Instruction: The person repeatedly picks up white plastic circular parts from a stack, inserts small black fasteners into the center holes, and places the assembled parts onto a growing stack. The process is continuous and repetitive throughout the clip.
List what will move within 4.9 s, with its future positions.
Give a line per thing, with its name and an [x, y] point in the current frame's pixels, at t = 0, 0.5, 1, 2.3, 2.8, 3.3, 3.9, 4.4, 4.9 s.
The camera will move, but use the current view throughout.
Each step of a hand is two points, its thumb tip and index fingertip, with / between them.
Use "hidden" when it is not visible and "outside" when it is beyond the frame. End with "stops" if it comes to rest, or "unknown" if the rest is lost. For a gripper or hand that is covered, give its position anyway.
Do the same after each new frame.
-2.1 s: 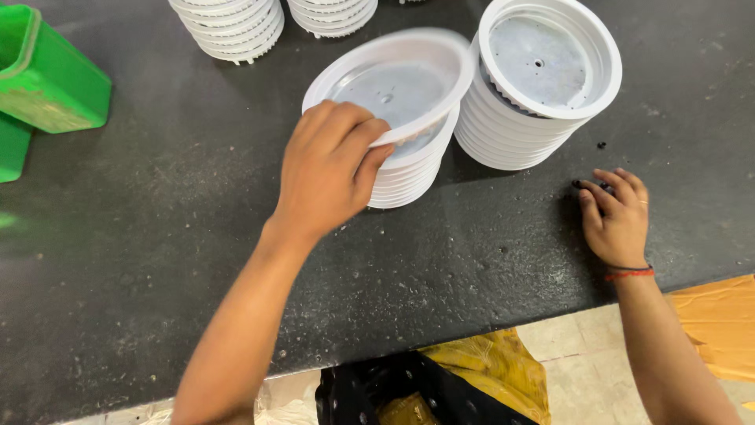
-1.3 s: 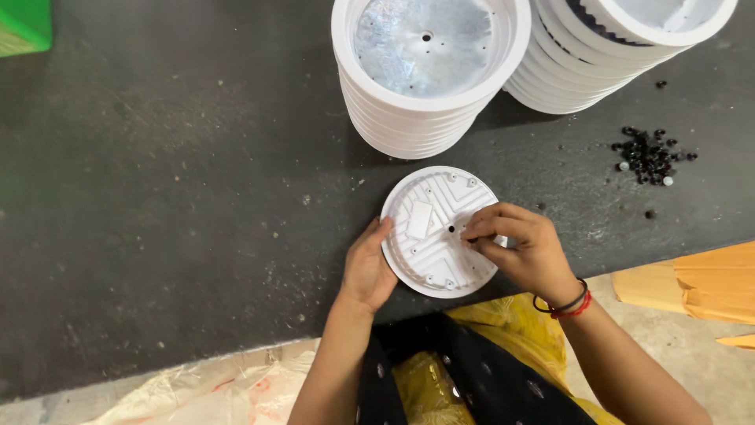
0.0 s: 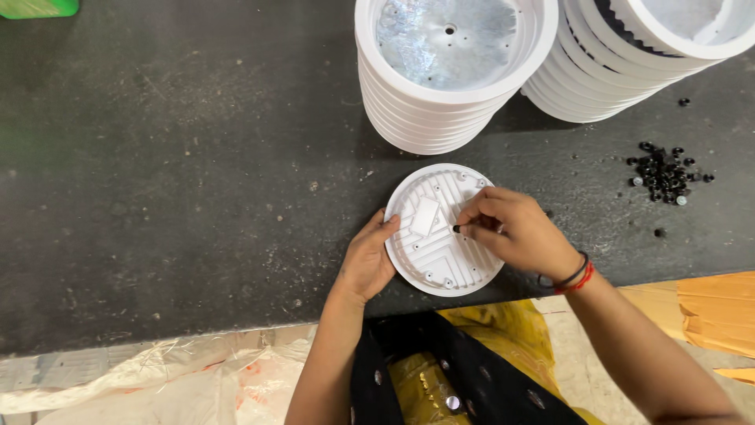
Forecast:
white round plastic housing: [447, 229] [445, 230] [449, 229] [216, 159] stops
white round plastic housing: [454, 26] [454, 26] [454, 26] [449, 2] [408, 227] [448, 246] [446, 247] [448, 246] [271, 187]
small black fastener: hidden hidden hidden hidden hidden [489, 243] [453, 246] [456, 245] hidden
left hand: [394, 218]/[408, 208] [393, 216]/[408, 207] [394, 216]/[411, 205] [493, 86]/[502, 55] [332, 231]/[338, 208] [388, 221]/[409, 213] [384, 221]/[403, 218] [388, 219]/[406, 217] [303, 256]/[269, 238]
right hand: [469, 232]/[466, 224] [464, 227]/[458, 220] [461, 222]/[465, 213] [746, 112]/[736, 103] [675, 113]/[687, 111] [500, 252]/[492, 236] [460, 245]/[456, 237] [459, 242]/[463, 236] [529, 248]/[537, 245]

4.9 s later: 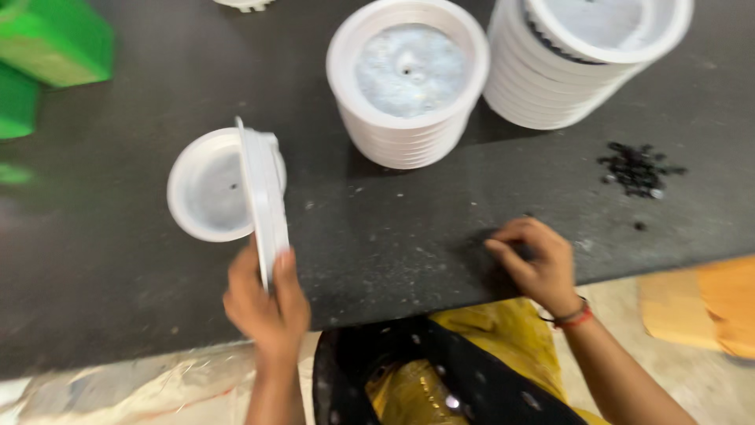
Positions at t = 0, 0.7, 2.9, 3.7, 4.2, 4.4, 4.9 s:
white round plastic housing: [264, 201] [218, 170] hidden [221, 174] stops
white round plastic housing: [407, 63] [407, 63] hidden [444, 220] [448, 226] [450, 227] [368, 238]
small black fastener: hidden hidden hidden [485, 203] [453, 222] [454, 222] hidden
left hand: [286, 253]/[259, 239] [261, 190]/[255, 179] unknown
right hand: [494, 244]/[501, 241] [617, 213]/[625, 217] [665, 184]/[673, 187] [496, 207]/[493, 201] [458, 218]/[457, 214] [456, 218]/[462, 211] [502, 231]/[510, 225]

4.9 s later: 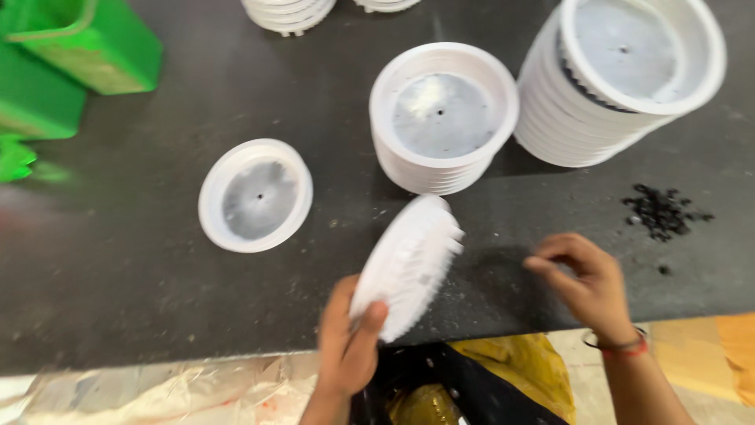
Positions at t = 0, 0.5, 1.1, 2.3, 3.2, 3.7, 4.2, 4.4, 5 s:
white round plastic housing: [407, 269] [236, 186] [245, 191] [247, 189] stops
white round plastic housing: [444, 104] [444, 104] [444, 104] [444, 104] [430, 108] [461, 273] [472, 258] [473, 260] [466, 260]
small black fastener: hidden hidden hidden hidden hidden [586, 236] [482, 251] [481, 255] [475, 252]
left hand: [380, 298]/[378, 277] [274, 213]/[265, 194] [277, 226]/[275, 205] [291, 230]/[277, 201] [418, 165]/[407, 145] [412, 244]/[428, 239] [421, 238]/[438, 231] [421, 239]/[436, 232] [417, 239]/[431, 232]
right hand: [533, 265]/[540, 259] [565, 255]/[573, 258] [567, 253]/[575, 253] [567, 251]/[575, 250] [683, 223]/[690, 220] [597, 244]/[594, 238] [490, 252]/[488, 246] [486, 253]/[485, 248] [479, 253]/[485, 244]

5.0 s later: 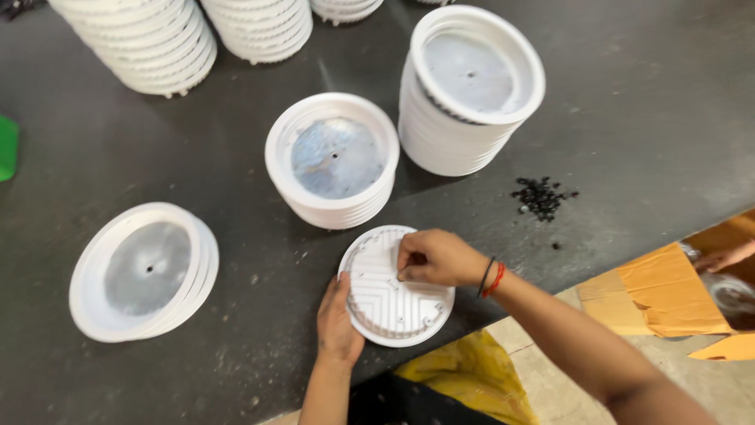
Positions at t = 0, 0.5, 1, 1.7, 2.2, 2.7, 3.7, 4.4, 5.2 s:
white round plastic housing: [396, 286] [393, 286] [394, 287] [92, 265] [116, 276] [121, 268] stops
white round plastic housing: [332, 150] [332, 150] [332, 150] [332, 150] [332, 150] [332, 150] [329, 146] [388, 294] [406, 290]
small black fastener: hidden hidden hidden hidden hidden hidden hidden [529, 216] [406, 285]
left hand: [344, 277]/[358, 266] [340, 276]/[358, 266] [343, 278]/[360, 268] [142, 304]/[107, 298] [161, 296]/[144, 282] [159, 300]/[151, 278] [354, 204]/[353, 186] [330, 273]/[344, 263] [346, 270]/[365, 261]
right hand: [403, 278]/[407, 268] [408, 279]/[410, 270] [409, 280]/[410, 271] [455, 267]/[460, 265] [449, 266]/[454, 261] [448, 267]/[453, 263] [548, 214]/[555, 211] [529, 220]/[533, 216] [408, 282]/[409, 274]

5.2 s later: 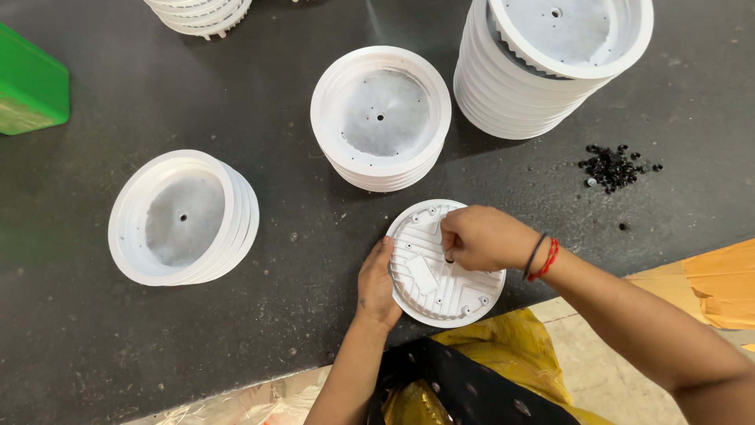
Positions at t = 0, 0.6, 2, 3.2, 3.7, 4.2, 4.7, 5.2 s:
white round plastic housing: [446, 263] [325, 260] [159, 214] stops
white round plastic housing: [380, 110] [380, 110] [377, 104] [432, 254] [437, 252] [440, 255] [441, 256] [333, 261]
small black fastener: hidden hidden hidden [495, 222] [445, 247] [446, 249] [446, 251] hidden
left hand: [387, 239]/[406, 231] [304, 319]/[294, 298] [403, 172]/[403, 153] [379, 237]/[404, 228] [382, 234]/[404, 223] [385, 238]/[403, 226] [386, 238]/[404, 227] [307, 298]/[305, 266]
right hand: [452, 256]/[454, 248] [499, 240]/[506, 237] [634, 197]/[641, 192] [504, 225]/[501, 219] [452, 245]/[448, 241] [446, 249]/[452, 237] [446, 251]/[455, 238] [526, 219]/[529, 220]

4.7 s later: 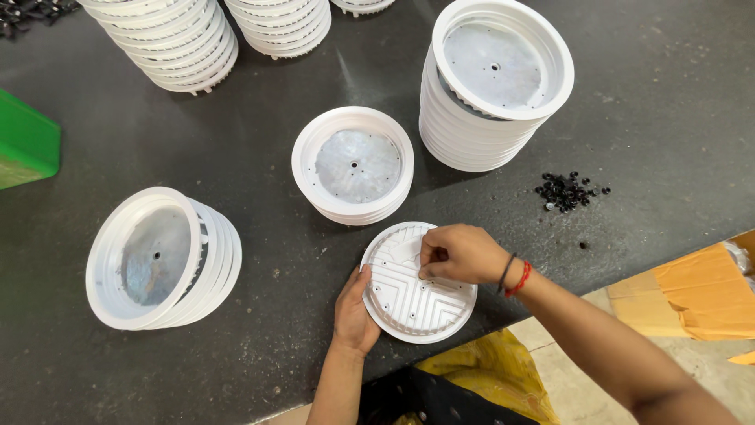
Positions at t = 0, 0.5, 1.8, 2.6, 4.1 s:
white round plastic housing: [419, 281] [312, 292] [108, 264] [109, 268] [129, 256]
left hand: [365, 267]/[382, 255] [288, 330]/[287, 299] [168, 283]/[144, 260] [177, 291]/[169, 264] [369, 202]/[375, 185]
right hand: [422, 277]/[430, 264] [494, 242]/[497, 243] [475, 247]/[484, 247] [473, 251]/[482, 252] [555, 214]/[574, 216]

